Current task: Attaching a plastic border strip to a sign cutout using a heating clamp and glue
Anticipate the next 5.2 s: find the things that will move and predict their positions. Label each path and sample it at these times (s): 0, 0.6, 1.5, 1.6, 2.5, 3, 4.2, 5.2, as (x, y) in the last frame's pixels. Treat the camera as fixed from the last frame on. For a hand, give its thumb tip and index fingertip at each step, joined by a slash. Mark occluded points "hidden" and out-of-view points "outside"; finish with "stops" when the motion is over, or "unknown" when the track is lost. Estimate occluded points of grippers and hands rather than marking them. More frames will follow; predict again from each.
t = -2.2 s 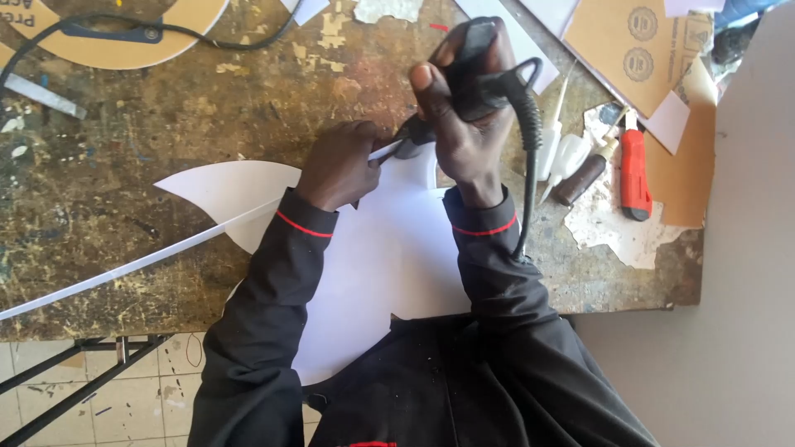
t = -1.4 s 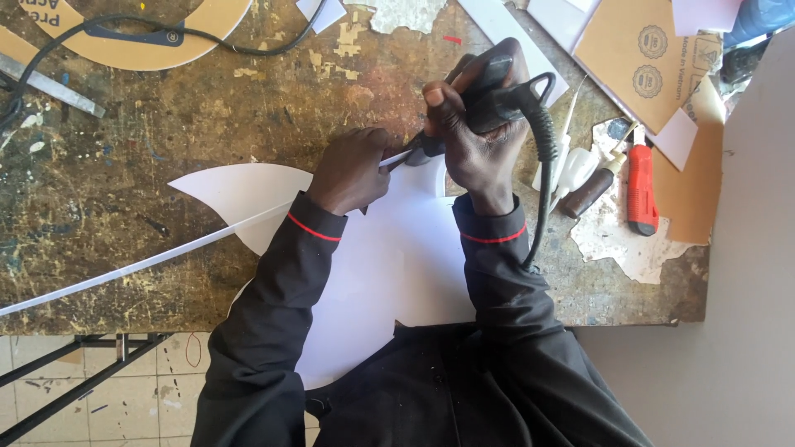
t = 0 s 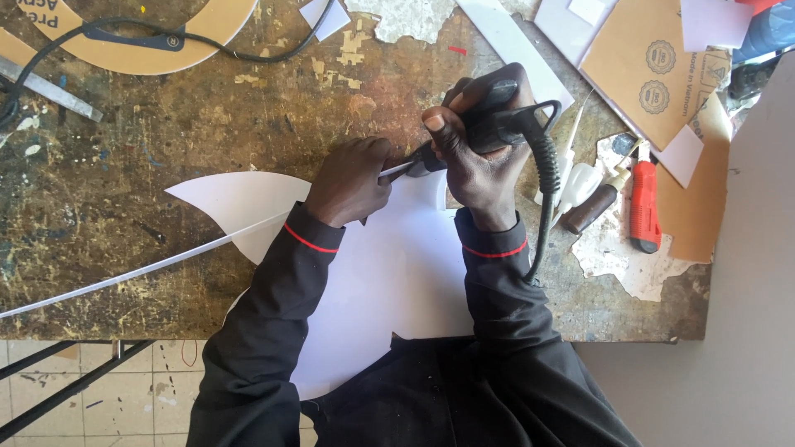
long white plastic border strip: (224, 240) (224, 240) (221, 242) (221, 241) (219, 242) (219, 240) (203, 247) (208, 244)
right hand: (427, 108)/(466, 108) (428, 109)/(466, 108) (427, 109)/(465, 108) (427, 109)/(464, 110) (427, 109)/(463, 108) (427, 109)/(454, 106) (431, 105)/(456, 104) (423, 100)/(441, 106)

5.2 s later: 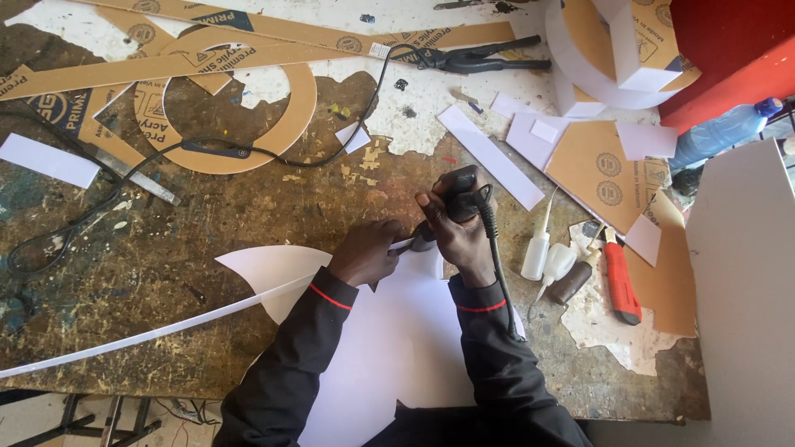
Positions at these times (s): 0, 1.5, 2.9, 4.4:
long white plastic border strip: (241, 304) (225, 313) (235, 310) (234, 309)
right hand: (418, 188)/(431, 193) (422, 189)/(432, 206) (418, 192)/(430, 209) (416, 193)/(427, 214)

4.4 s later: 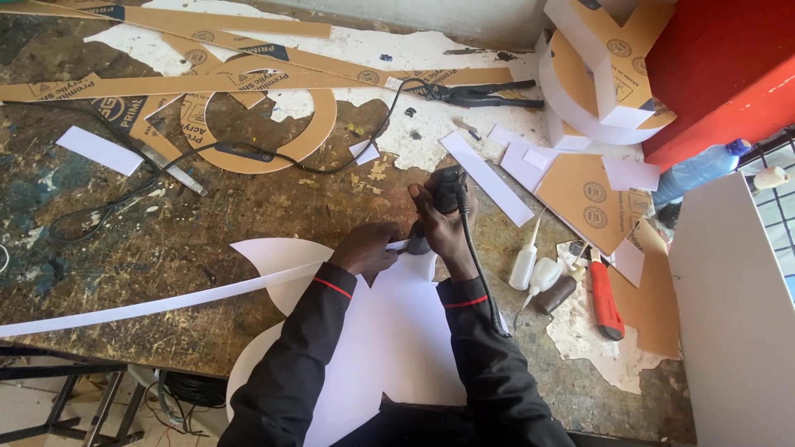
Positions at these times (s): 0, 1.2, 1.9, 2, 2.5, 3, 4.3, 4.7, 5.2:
black heating clamp: (436, 206) (436, 180) stops
long white plastic border strip: (241, 287) (278, 278) (301, 265) (301, 261) (311, 258) (318, 248) (319, 240) (311, 248) (284, 278)
right hand: (410, 178)/(418, 199) (422, 249)/(443, 207) (440, 251)/(423, 236) (442, 252)/(423, 234) (446, 252)/(434, 236) (434, 248)/(437, 218) (439, 226)/(437, 210) (440, 229)/(444, 212) (474, 220)/(474, 209)

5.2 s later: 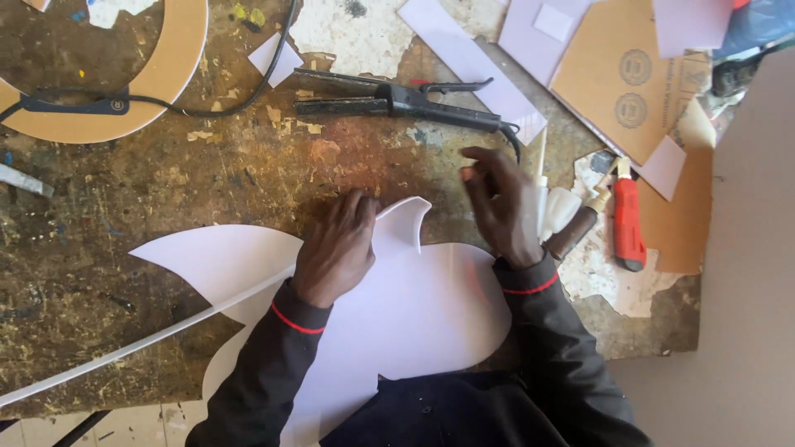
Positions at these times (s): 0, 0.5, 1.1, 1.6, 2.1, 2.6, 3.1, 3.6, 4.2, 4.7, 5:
long white plastic border strip: (221, 307) (222, 308) (204, 313) stops
slim glue bottle with long nozzle: (540, 205) (528, 202) (512, 273) (473, 294) (477, 297) (469, 308) (472, 301) (469, 300) (476, 292) (427, 308) (405, 303)
right hand: (465, 170)/(463, 151) (506, 223)/(542, 187) (528, 299)/(523, 260) (487, 314)/(488, 284) (494, 315)/(480, 283) (480, 331)/(459, 298) (484, 315)/(467, 293) (480, 312)/(466, 293) (486, 302)/(471, 277) (437, 318)/(416, 296) (417, 310)/(394, 297)

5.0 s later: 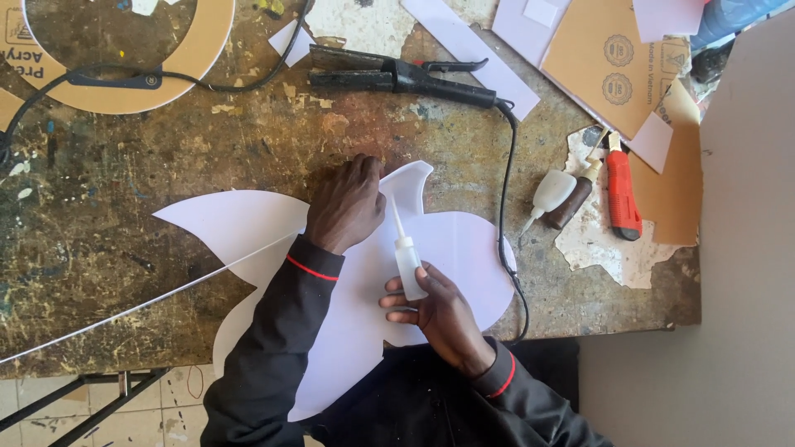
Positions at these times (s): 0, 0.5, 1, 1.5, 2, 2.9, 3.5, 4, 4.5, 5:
long white plastic border strip: (217, 272) (217, 273) (221, 269) (227, 266) (243, 250) (269, 207) (266, 217) (259, 219) (242, 253) (226, 269)
slim glue bottle with long nozzle: (409, 266) (424, 266) (563, 150) (549, 129) stops
left hand: (373, 193)/(377, 180) (373, 196)/(376, 181) (372, 195)/(374, 181) (371, 195)/(375, 182) (374, 194)/(374, 184) (368, 181)/(376, 181) (366, 182)/(374, 186) (367, 177)/(374, 180) (371, 197)/(376, 186) (378, 189)/(374, 182)
right hand: (421, 269)/(398, 263) (428, 277)/(412, 256) (534, 147)/(573, 127) (558, 164)/(587, 141) (439, 131)/(432, 142) (417, 162)/(425, 144) (413, 163)/(418, 151) (405, 155)/(407, 146) (404, 156)/(407, 135) (407, 155)/(410, 144)

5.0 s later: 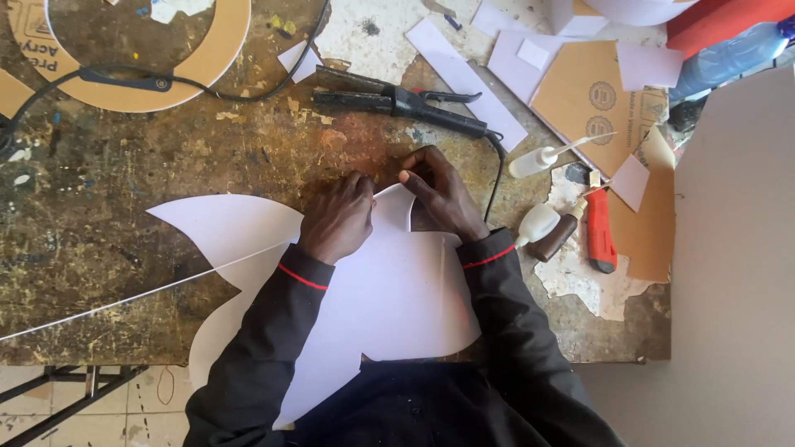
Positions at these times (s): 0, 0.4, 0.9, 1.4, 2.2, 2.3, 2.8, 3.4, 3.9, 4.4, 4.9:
right hand: (399, 174)/(403, 164) (411, 163)/(403, 167) (417, 165)/(401, 172) (436, 160)/(424, 154) (428, 156)/(425, 146) (429, 156)/(426, 145) (426, 156)/(423, 149) (404, 183)/(410, 178) (402, 178)/(390, 181) (397, 187)/(393, 180) (394, 186)/(397, 176)

